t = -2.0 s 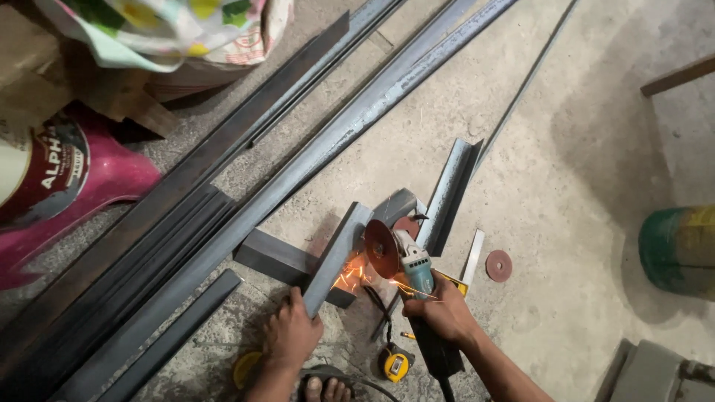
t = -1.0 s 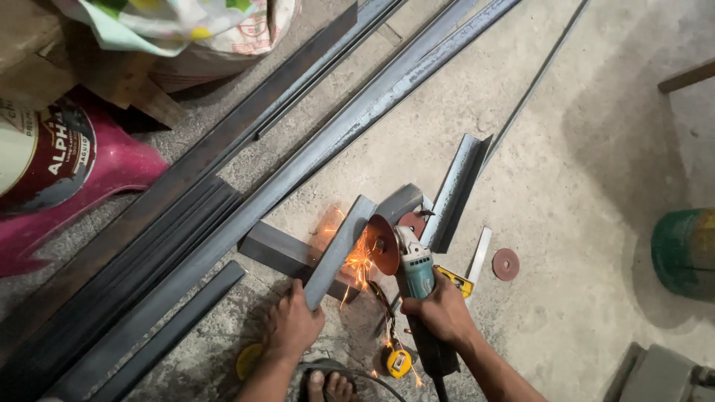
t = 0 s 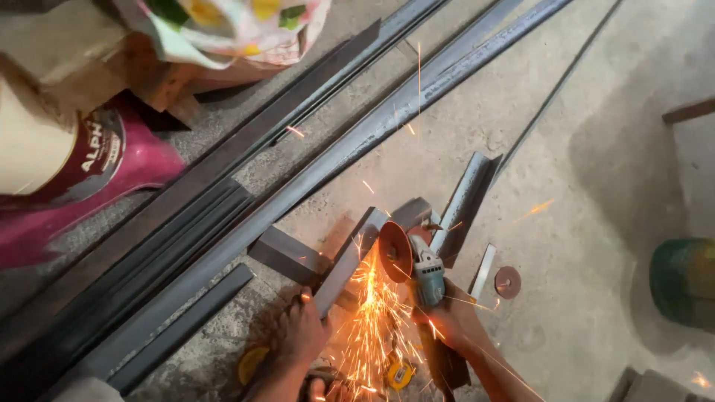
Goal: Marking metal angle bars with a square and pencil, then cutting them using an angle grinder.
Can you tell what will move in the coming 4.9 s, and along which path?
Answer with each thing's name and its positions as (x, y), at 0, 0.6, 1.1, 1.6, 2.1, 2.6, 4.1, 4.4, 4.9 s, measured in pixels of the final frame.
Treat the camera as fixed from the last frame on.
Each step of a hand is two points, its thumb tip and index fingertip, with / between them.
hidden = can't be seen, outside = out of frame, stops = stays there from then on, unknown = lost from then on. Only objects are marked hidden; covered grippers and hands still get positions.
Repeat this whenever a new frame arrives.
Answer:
teal angle grinder: (430, 288) (474, 289) (441, 292) (431, 290) (431, 284) (430, 283) (443, 286) (437, 286) (430, 283)
right hand: (417, 317)/(419, 294) (459, 307)/(460, 291) (427, 318)/(432, 292) (416, 319)/(422, 293) (423, 313)/(422, 293) (415, 299)/(420, 291) (431, 313)/(437, 289) (424, 317)/(432, 293) (420, 315)/(424, 291)

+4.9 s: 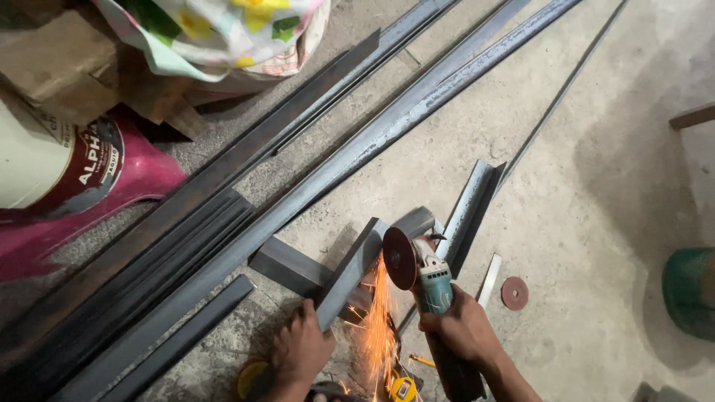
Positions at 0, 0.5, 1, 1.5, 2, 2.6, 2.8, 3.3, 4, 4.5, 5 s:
teal angle grinder: (435, 294) (435, 287) (434, 285) (433, 282) (469, 275) (434, 292) (433, 293) (433, 284) (434, 279) (434, 277) (433, 271)
right hand: (424, 326)/(428, 302) (426, 317)/(428, 301) (424, 318)/(426, 297) (422, 315)/(430, 301) (448, 302)/(459, 281) (420, 323)/(427, 298) (421, 325)/(428, 304) (423, 316)/(422, 298) (422, 312)/(427, 297) (419, 307)/(428, 293) (419, 300)/(429, 300)

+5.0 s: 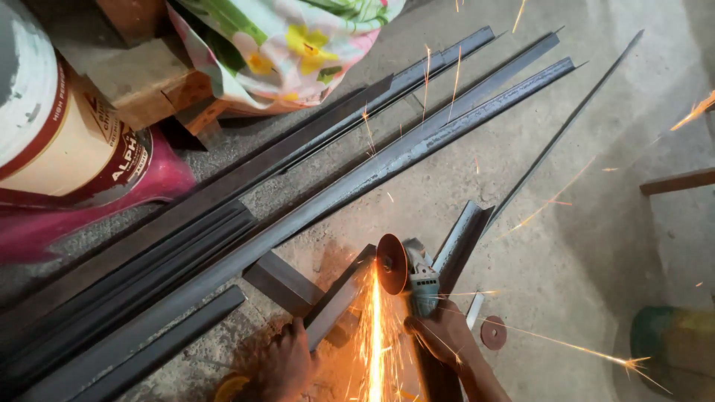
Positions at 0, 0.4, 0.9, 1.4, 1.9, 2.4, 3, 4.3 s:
teal angle grinder: (425, 298) (424, 295) (424, 294) (424, 289) (424, 286) (427, 307) (428, 304) (432, 314)
right hand: (410, 325)/(419, 327) (412, 326)/(417, 313) (413, 321)/(410, 310) (409, 312)/(416, 307) (407, 310)/(413, 282) (412, 340)/(421, 355) (418, 334)/(423, 325) (417, 346)/(423, 343)

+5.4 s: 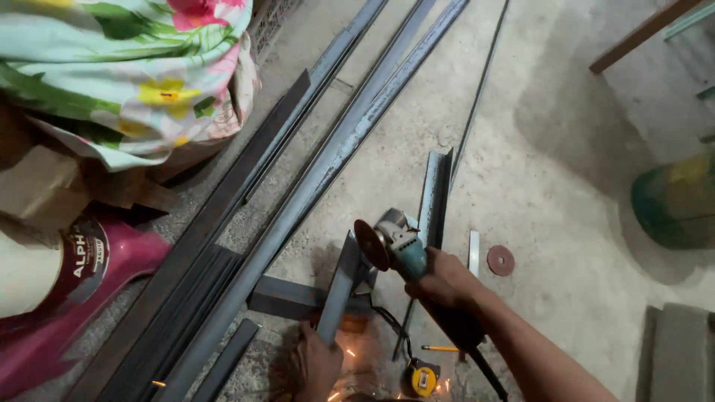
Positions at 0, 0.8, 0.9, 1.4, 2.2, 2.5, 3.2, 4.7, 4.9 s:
teal angle grinder: (414, 265) (413, 247) (414, 247) (416, 246) (416, 250) (416, 247) (419, 249) (418, 238) (419, 240)
left hand: (331, 343)/(309, 323) (319, 340)/(309, 326) (316, 349)/(309, 327) (340, 350)/(311, 333) (335, 352)/(315, 335) (338, 354)/(320, 341) (339, 354)/(326, 345) stops
right hand: (410, 290)/(416, 262) (411, 276)/(418, 239) (412, 275)/(414, 245) (414, 272)/(415, 250) (413, 277)/(416, 258) (415, 273)/(418, 256) (420, 278)/(423, 267) (414, 267)/(421, 262) (421, 270)/(425, 256)

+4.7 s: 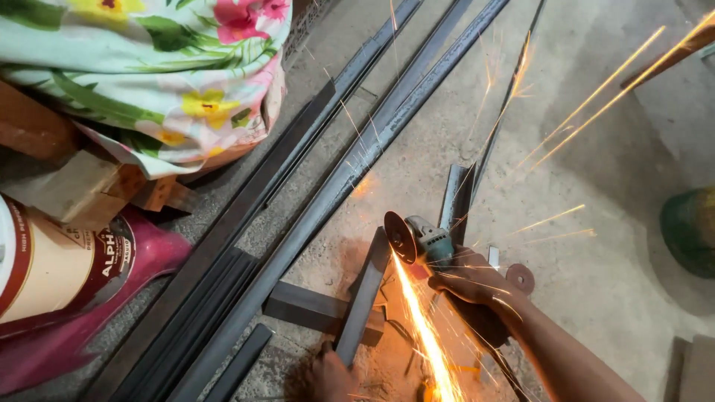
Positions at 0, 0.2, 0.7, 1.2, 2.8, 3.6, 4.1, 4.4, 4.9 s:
right hand: (435, 284)/(443, 279) (442, 288)/(445, 273) (436, 292)/(446, 288) (441, 299)/(445, 280) (434, 284)/(441, 282) (438, 283)/(439, 283) (434, 291)/(442, 280) (438, 291)/(441, 275) (435, 282)/(448, 283)

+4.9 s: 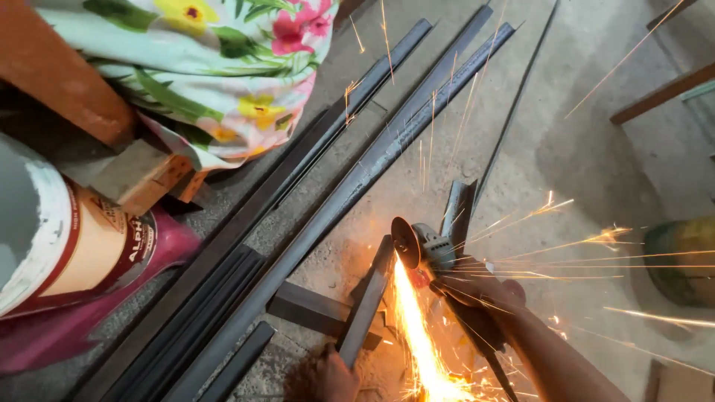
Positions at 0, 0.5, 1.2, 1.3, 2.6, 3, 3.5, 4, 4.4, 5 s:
left hand: (355, 367)/(339, 357) (353, 366)/(341, 355) (353, 366)/(336, 351) (352, 372)/(338, 353) (353, 369)/(337, 354) (365, 365)/(332, 341) (350, 368)/(335, 351) (355, 368)/(337, 353) (352, 369)/(338, 350) (357, 369)/(342, 354)
right hand: (437, 289)/(448, 291) (437, 292)/(444, 284) (442, 294)/(441, 293) (441, 292)/(442, 286) (434, 286)/(449, 271) (441, 297)/(442, 297) (435, 283)/(440, 284) (436, 285)/(444, 280) (433, 284)/(447, 282) (438, 297)/(441, 288)

